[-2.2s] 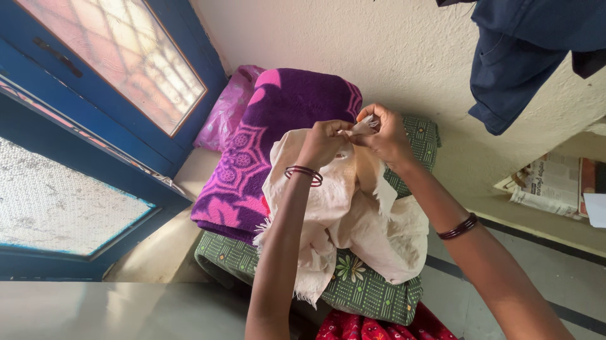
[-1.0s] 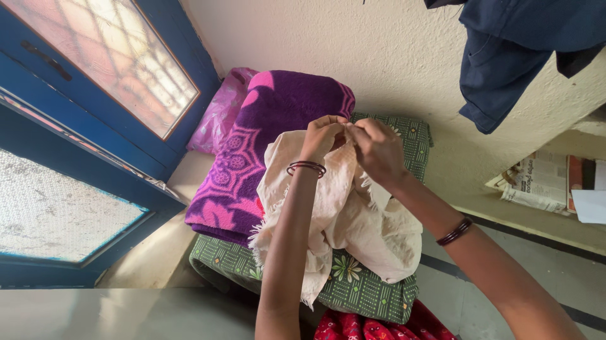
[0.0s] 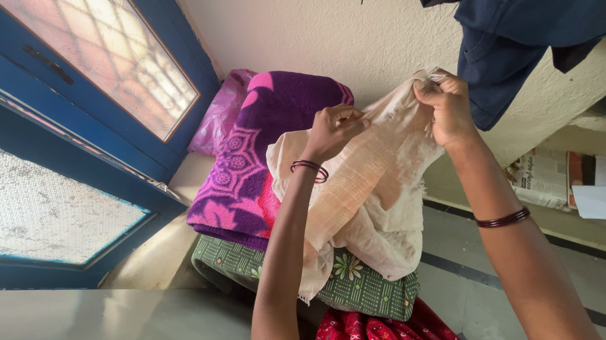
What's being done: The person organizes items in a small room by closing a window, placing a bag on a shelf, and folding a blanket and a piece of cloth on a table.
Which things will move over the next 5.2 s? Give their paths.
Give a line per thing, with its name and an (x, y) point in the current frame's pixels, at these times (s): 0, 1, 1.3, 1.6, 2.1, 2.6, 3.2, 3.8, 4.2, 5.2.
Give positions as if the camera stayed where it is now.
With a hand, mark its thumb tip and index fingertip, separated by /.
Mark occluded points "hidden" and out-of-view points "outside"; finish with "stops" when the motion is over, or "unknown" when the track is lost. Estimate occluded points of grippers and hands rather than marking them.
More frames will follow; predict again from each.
cream fringed cloth: (358, 184) (338, 106) (350, 146) (351, 160) (345, 147) (352, 156) (357, 161) (359, 158) (361, 185) (367, 150)
left hand: (363, 121)/(362, 119) (226, 4)/(221, 5) (274, 86)/(276, 78) (300, 124)/(298, 117) (277, 99)/(275, 84) (285, 110)/(286, 107) (295, 128)/(298, 126) (292, 112)/(286, 118) (331, 131)/(336, 130) (295, 111)/(295, 101)
right hand: (414, 84)/(414, 85) (459, 34)/(466, 31) (465, 29)/(470, 19) (445, 57)/(448, 57) (450, 47)/(453, 51) (445, 66)/(449, 69) (446, 65)/(445, 63) (455, 61)/(451, 60) (405, 96)/(405, 97) (428, 52)/(427, 62)

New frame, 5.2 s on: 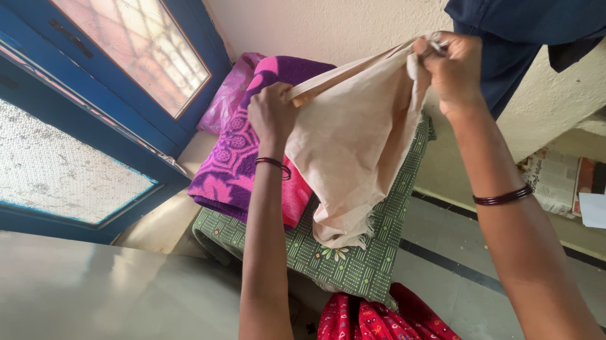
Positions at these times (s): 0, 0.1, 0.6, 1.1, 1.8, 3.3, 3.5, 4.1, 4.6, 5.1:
cream fringed cloth: (352, 137) (352, 136) (344, 135) (329, 135) (331, 142) (296, 71) (311, 102) (321, 143) (322, 145) (333, 137)
left hand: (289, 95)/(290, 86) (274, 97)/(276, 91) (225, 117)/(231, 120) (191, 86)/(190, 70) (218, 99)/(216, 95) (98, 1)/outside (154, 65)/(164, 60) (228, 134)/(226, 130) (232, 136)/(236, 131) (251, 156)/(254, 148)
right hand: (413, 44)/(413, 54) (422, 39)/(421, 50) (432, 39)/(429, 51) (413, 55)/(412, 63) (409, 61)/(413, 76) outside (404, 16)/(402, 16) (397, 101)/(397, 99) (401, 106)/(399, 104) (412, 78)/(407, 77)

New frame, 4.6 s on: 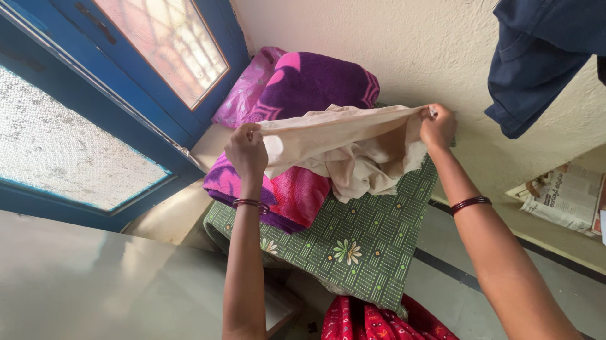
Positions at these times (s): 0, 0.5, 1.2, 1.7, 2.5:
cream fringed cloth: (343, 146) (356, 140) (338, 145) stops
left hand: (252, 132)/(256, 127) (270, 154)/(274, 146) (337, 155)/(336, 142) (367, 137)/(371, 134) (363, 137)/(368, 137)
right hand: (426, 112)/(424, 109) (441, 84)/(435, 82) (363, 98)/(364, 96) (370, 130)/(369, 126) (383, 152)/(373, 136)

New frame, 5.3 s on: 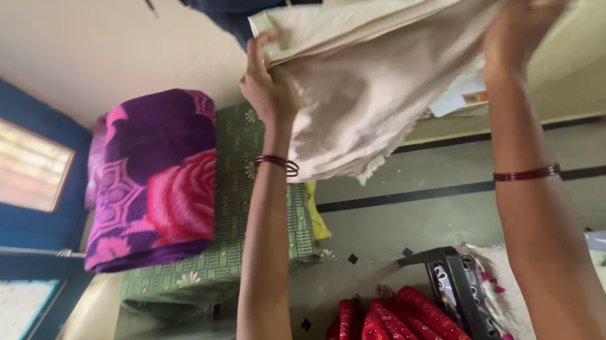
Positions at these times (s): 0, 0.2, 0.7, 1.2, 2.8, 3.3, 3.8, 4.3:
cream fringed cloth: (365, 85) (367, 113) (406, 118) (407, 138) (370, 132) (389, 180) (419, 145) (410, 155)
left hand: (267, 73)/(276, 50) (284, 79)/(294, 63) (319, 85)/(325, 74) (323, 105)/(324, 94) (331, 166)/(327, 162) (318, 136)/(318, 138) (373, 186)/(411, 162) (375, 177)/(398, 164)
right hand: (490, 6)/(497, 3) (480, 34)/(478, 34) (511, 45)/(516, 45) (488, 69)/(488, 74) (429, 132)/(428, 133) (453, 100)/(451, 106) (458, 90)/(453, 92) (453, 90)/(450, 92)

